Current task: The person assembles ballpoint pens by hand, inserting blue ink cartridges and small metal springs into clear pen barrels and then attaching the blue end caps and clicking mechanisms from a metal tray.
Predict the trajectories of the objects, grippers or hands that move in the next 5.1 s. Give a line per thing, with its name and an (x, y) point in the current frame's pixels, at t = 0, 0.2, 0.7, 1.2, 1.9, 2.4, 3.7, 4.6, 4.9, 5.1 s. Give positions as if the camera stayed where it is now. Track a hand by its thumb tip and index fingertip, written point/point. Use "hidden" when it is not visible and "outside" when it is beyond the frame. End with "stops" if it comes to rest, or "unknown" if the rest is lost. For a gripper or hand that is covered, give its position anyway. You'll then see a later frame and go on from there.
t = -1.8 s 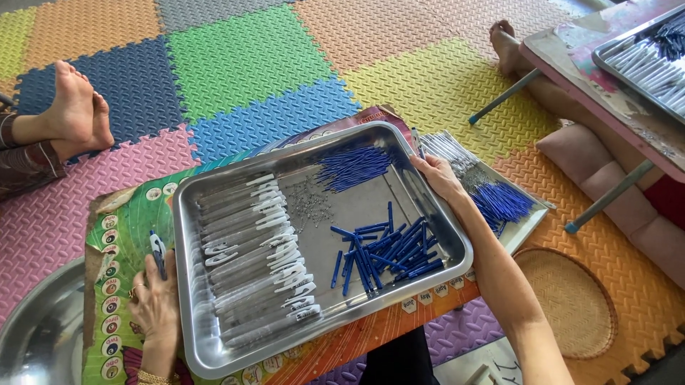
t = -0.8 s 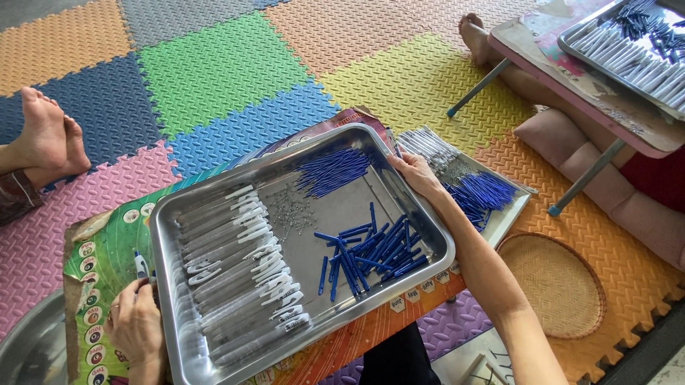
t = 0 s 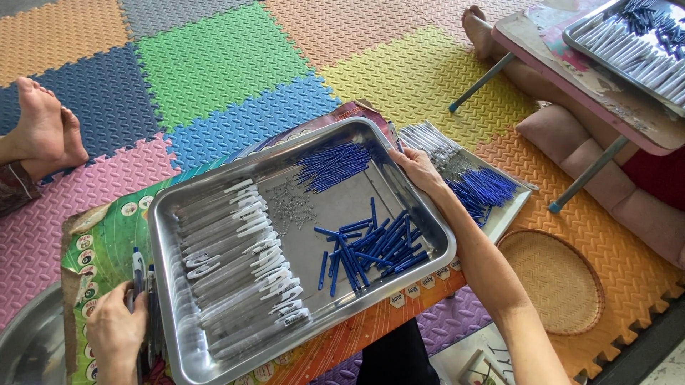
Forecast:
white and blue click pen: (398, 141) (398, 139) (398, 139) (411, 136) (370, 196) (365, 210) (350, 278) (350, 247) (383, 175) (384, 156)
clear pen with white clip: (138, 278) (140, 278) (107, 279) (207, 280) (280, 239) (289, 247) (292, 255) (293, 254) (271, 254) (257, 255)
blue ink refill with plunger: hidden hidden hidden hidden hidden hidden hidden hidden (332, 193) (351, 189)
left hand: (146, 293)/(126, 282) (146, 298)/(136, 293) (109, 302)/(99, 289) (205, 279)/(219, 256) (279, 240)/(284, 213) (284, 248)/(293, 213) (294, 254)/(300, 228) (303, 262)/(312, 255) (287, 260)/(290, 239) (270, 262)/(276, 241)
right hand: (389, 151)/(383, 162) (389, 150)/(385, 162) (390, 150)/(389, 162) (398, 146)/(404, 158) (308, 224)/(317, 213) (305, 226)/(311, 220) (296, 255)/(306, 253) (313, 234)/(309, 232) (349, 164)/(354, 193) (362, 165)/(373, 188)

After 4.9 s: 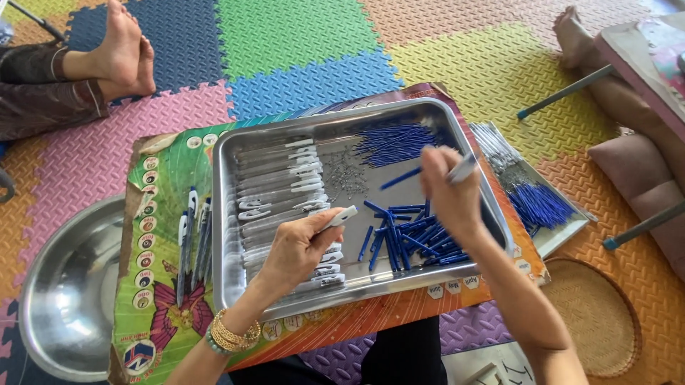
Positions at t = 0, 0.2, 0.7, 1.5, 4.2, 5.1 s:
white and blue click pen: (460, 171) (463, 151) (431, 176) (436, 162) outside (425, 251)
clear pen with white clip: (326, 224) (312, 221) (329, 207) (295, 178) hidden hidden
clear pen with white clip: (189, 231) (189, 231) (189, 231) (189, 231) (192, 233) (308, 238)
blue ink refill with plunger: (402, 178) (420, 178) (406, 176) (388, 172) (408, 175) (408, 175)
left hand: (341, 233)/(347, 214) (323, 232)/(331, 212) (332, 205)/(343, 203) (304, 184)/(309, 185) (188, 241)/(171, 232) (295, 219)/(298, 208)
right hand: (427, 151)/(423, 183) (437, 156)/(442, 183) (404, 187)/(391, 193) (420, 169)/(416, 170) outside (353, 263)/(356, 276)

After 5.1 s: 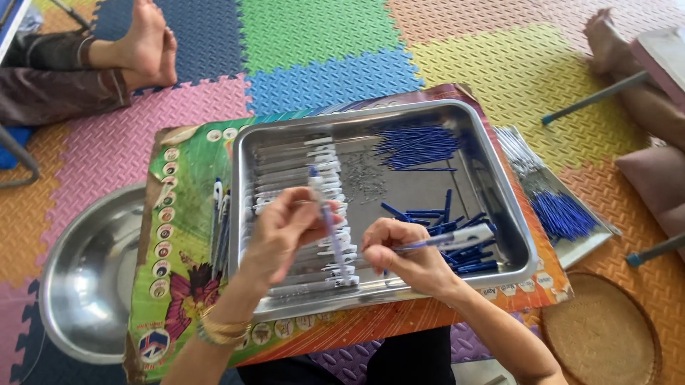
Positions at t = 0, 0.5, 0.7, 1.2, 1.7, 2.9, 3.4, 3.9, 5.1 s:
white and blue click pen: (441, 240) (438, 234) (445, 238) (440, 235) (442, 238) (408, 301) (417, 200) (449, 192) (427, 167)
clear pen with white clip: (326, 219) (354, 228) (355, 230) (355, 235) (356, 236) (353, 237) (360, 232) (339, 234) (314, 201)
left hand: (312, 203)/(316, 193) (357, 228)/(358, 204) (361, 234)/(362, 205) (369, 245)/(363, 206) (369, 237)/(364, 205) (367, 238)/(365, 207) (370, 240)/(379, 212) (346, 241)/(357, 221) (315, 203)/(324, 194)
right hand: (368, 248)/(370, 261) (370, 233)/(378, 231) (376, 229)/(383, 226) (371, 228)/(378, 226) (372, 226)/(379, 224) (365, 243)/(366, 248) (397, 204)/(396, 223) (452, 208)/(467, 233) (430, 175)/(425, 177)

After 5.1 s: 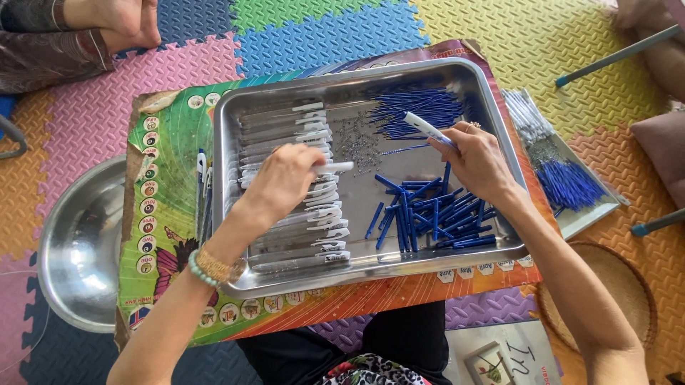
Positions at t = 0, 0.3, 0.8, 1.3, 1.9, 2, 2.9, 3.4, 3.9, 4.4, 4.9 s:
white and blue click pen: (435, 133) (427, 137) (444, 114) (414, 135) (431, 136) (468, 121) (424, 192) (418, 194) (371, 265) (425, 178) (501, 114)
clear pen with white clip: (310, 170) (286, 171) hidden hidden hidden hidden hidden hidden hidden hidden hidden
clear pen with white clip: (200, 194) (200, 194) (200, 194) (200, 194) (182, 182) (145, 186) (308, 204) (312, 204) (311, 204) (329, 226) (328, 232)
blue ink refill with plunger: (407, 149) (395, 159) (417, 142) (401, 157) hidden hidden hidden hidden hidden hidden hidden
left hand: (313, 172)/(323, 163) (313, 177)/(315, 159) (364, 171)/(365, 166) (210, 171)/(204, 157) (214, 197)/(202, 186) (189, 185)/(180, 177) (343, 202)/(341, 172) (350, 205)/(345, 175) (348, 201)/(343, 178) (354, 223)/(359, 183) (350, 231)/(361, 186)
right hand: (437, 142)/(432, 144) (424, 149)/(423, 160) (442, 135)/(445, 139) (427, 147)/(426, 140) (427, 155)/(428, 165) (439, 144)/(433, 163) (346, 190)/(351, 180) (344, 194)/(347, 183) (341, 213)/(337, 209) (370, 170)/(362, 169) (459, 108)/(451, 117)

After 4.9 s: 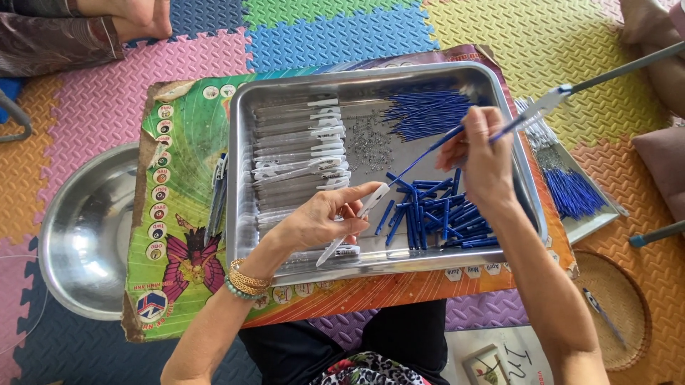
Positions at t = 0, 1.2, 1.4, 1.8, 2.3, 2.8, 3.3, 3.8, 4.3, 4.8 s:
white and blue click pen: (522, 118) (487, 128) (471, 143) (502, 104) (477, 118) (345, 175) (332, 193) (426, 188) stops
clear pen with white clip: (353, 224) (324, 155) (331, 144) (311, 181) hidden hidden hidden hidden hidden hidden
clear pen with white clip: (216, 195) (216, 195) (216, 195) (216, 195) (218, 188) (219, 182) (203, 163) (303, 186) (338, 204) (339, 203)
blue ink refill with plunger: (426, 154) (426, 134) (422, 138) (442, 136) (436, 144) stops
left hand: (365, 227)/(378, 183) (340, 156)/(347, 156) (351, 147)/(353, 152) (318, 190)/(325, 185) (249, 171)/(254, 157) (223, 197)/(214, 178) (207, 188)/(201, 178) (304, 189)/(309, 167) (343, 208)/(351, 178) (348, 210)/(349, 178)
right hand: (481, 110)/(471, 119) (454, 115)/(442, 120) (449, 124)/(438, 126) (472, 118)/(468, 117) (455, 126)/(460, 111) (362, 184)/(342, 162) (346, 185)/(326, 173) (358, 196)/(358, 189) (355, 190)/(361, 184) (355, 189)/(363, 188)

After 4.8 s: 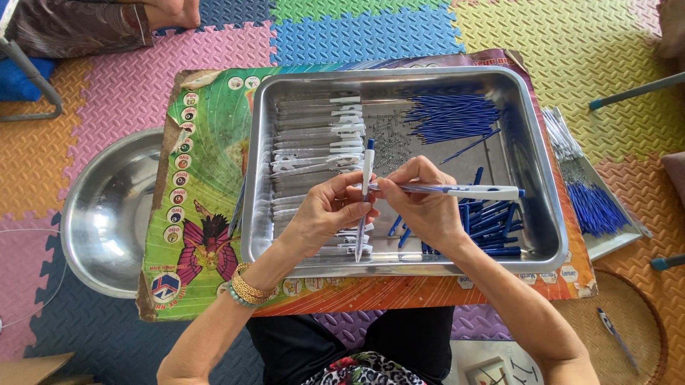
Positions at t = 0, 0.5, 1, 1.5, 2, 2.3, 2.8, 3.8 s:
white and blue click pen: (449, 190) (456, 221) (451, 134) (547, 121) (480, 149) (541, 124) (524, 132) (445, 140)
clear pen with white clip: (364, 199) (363, 202) (377, 236) (365, 261) (370, 253) (358, 206) (341, 155) (321, 167)
blue ink refill with plunger: hidden hidden hidden (479, 166) (431, 193) (452, 168) (452, 157) hidden
left hand: (371, 206)/(375, 175) (370, 207)/(375, 180) (385, 244)/(402, 199) (373, 265)/(402, 209) (378, 255)/(411, 204) (360, 210)/(378, 191) (358, 161)/(363, 163) (307, 182)/(322, 174)
right hand: (381, 186)/(388, 185) (393, 187)/(392, 194) (413, 164)/(410, 182) (505, 139)/(493, 153) (451, 180)/(436, 179) (496, 142)/(482, 148) (491, 141)/(479, 146) (458, 152)/(455, 144)

